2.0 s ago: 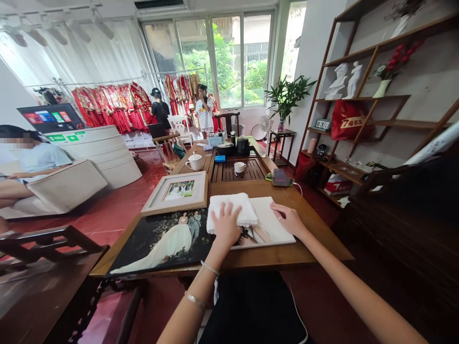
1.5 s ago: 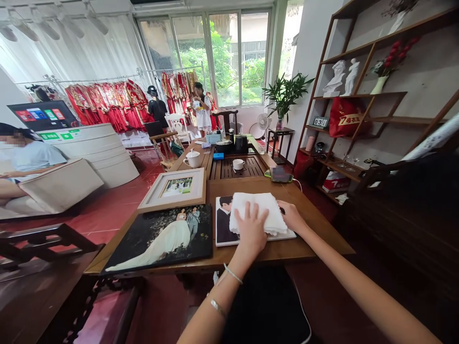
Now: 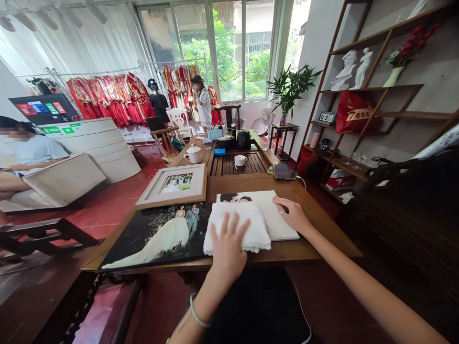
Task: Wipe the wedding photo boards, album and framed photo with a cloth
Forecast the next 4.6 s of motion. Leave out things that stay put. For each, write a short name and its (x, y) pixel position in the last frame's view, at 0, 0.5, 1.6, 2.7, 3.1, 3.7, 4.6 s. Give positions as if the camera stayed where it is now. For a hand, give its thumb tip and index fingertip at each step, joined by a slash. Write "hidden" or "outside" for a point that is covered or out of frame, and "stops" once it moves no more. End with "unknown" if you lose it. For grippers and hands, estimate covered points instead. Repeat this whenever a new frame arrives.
white folded cloth: (237, 227) (232, 200) (240, 198) (259, 209) (258, 200) (261, 223) (260, 198)
left hand: (236, 251)/(249, 221) (237, 214)/(242, 196) (249, 211)/(250, 194) (271, 227)/(268, 204) (269, 212)/(267, 196) (271, 253)/(274, 227) (263, 207)/(273, 195)

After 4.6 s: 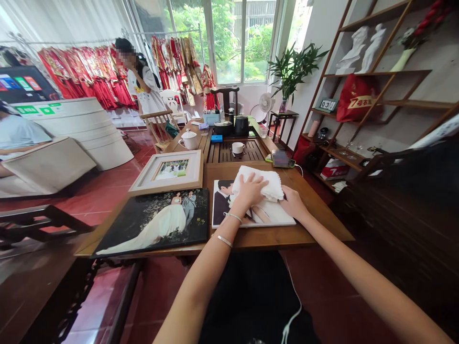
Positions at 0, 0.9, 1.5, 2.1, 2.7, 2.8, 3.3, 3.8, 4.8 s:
white folded cloth: (257, 185) (229, 207) (245, 189) (241, 218) (226, 185) (227, 187) (230, 219) (234, 189) (249, 207)
left hand: (260, 194)/(270, 183) (229, 225)/(240, 200) (251, 202)/(255, 185) (237, 239)/(254, 211) (227, 196)/(235, 180) (226, 200)/(235, 183) (227, 243)/(243, 212) (238, 202)/(244, 184) (251, 226)/(260, 203)
right hand: (279, 197)/(273, 196) (273, 194)/(266, 189) stops

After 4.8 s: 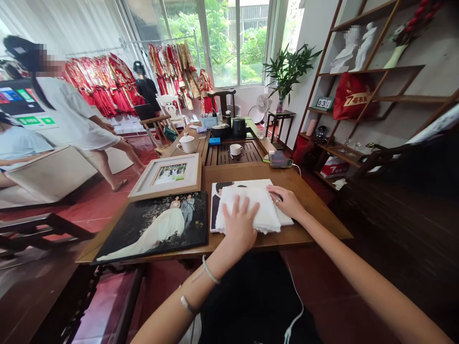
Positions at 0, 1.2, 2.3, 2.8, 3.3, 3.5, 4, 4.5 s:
white folded cloth: (248, 208) (258, 218) (250, 187) (233, 215) (224, 200) (224, 187) (228, 199) (239, 209)
left hand: (250, 228)/(258, 204) (262, 240)/(271, 215) (252, 201)/(260, 187) (230, 237)/(246, 212) (221, 216)/(237, 196) (223, 199)/(235, 184) (225, 215)/(239, 194) (241, 227)/(251, 203)

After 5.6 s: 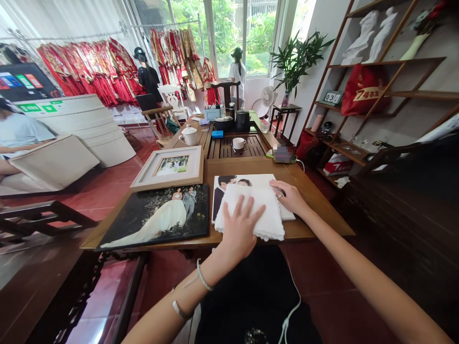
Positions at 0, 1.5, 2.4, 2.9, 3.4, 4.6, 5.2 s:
white folded cloth: (250, 211) (258, 203) (243, 184) (233, 213) (226, 183) (226, 191) (239, 183)
left hand: (251, 231)/(265, 207) (265, 215)/(265, 197) (248, 195)/(252, 180) (229, 234)/(244, 206) (223, 197)/(236, 180) (225, 207)/(238, 187) (244, 195)/(251, 179)

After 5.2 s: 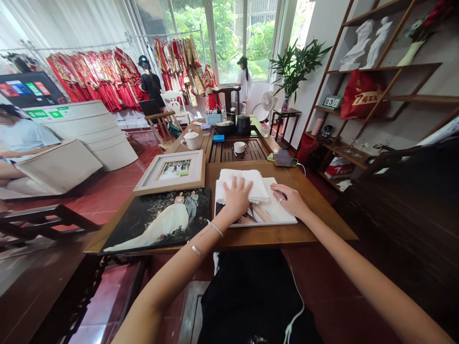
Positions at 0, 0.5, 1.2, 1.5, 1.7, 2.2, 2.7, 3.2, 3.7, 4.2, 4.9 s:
white folded cloth: (241, 186) (256, 207) (255, 187) (260, 202) (267, 213) (256, 198) (254, 182) (236, 192) (225, 211) (229, 182) (232, 211)
left hand: (245, 199)/(252, 183) (256, 222)/(265, 203) (260, 199)/(266, 184) (267, 214)/(268, 196) (274, 221)/(274, 203) (264, 213)/(264, 192) (253, 192)/(266, 181) (232, 207)/(249, 190) (219, 233)/(239, 207) (228, 193)/(239, 178) (229, 231)/(244, 205)
right hand: (274, 193)/(267, 189) (278, 196)/(268, 190) (278, 199)/(271, 197) (275, 197)/(267, 192) (279, 195)/(269, 188) (275, 198)/(267, 192) (277, 195)/(269, 194) (274, 192)/(267, 189) stops

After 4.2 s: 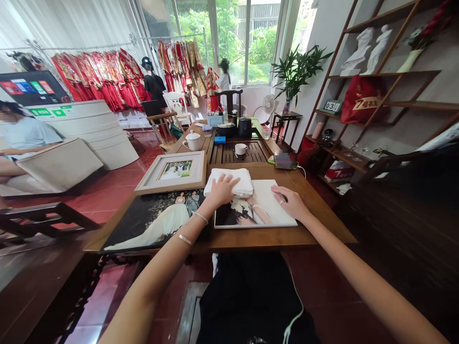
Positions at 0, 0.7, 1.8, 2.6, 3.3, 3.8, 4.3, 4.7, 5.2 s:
white folded cloth: (229, 183) (233, 212) (257, 194) (253, 202) (237, 220) (235, 222) (215, 204) (197, 189) (189, 187)
left hand: (229, 194)/(240, 180) (229, 232)/(244, 206) (264, 210)/(266, 190) (258, 218)/(264, 197) (233, 240)/(251, 213) (228, 242)/(246, 218) unknown
right hand: (275, 195)/(269, 191) (275, 195)/(268, 191) (275, 201)/(267, 195) (277, 196)/(267, 191) (277, 194)/(268, 191) (274, 195)/(268, 189) (245, 230)/(232, 217) (249, 230)/(219, 227) (246, 228)/(237, 229)

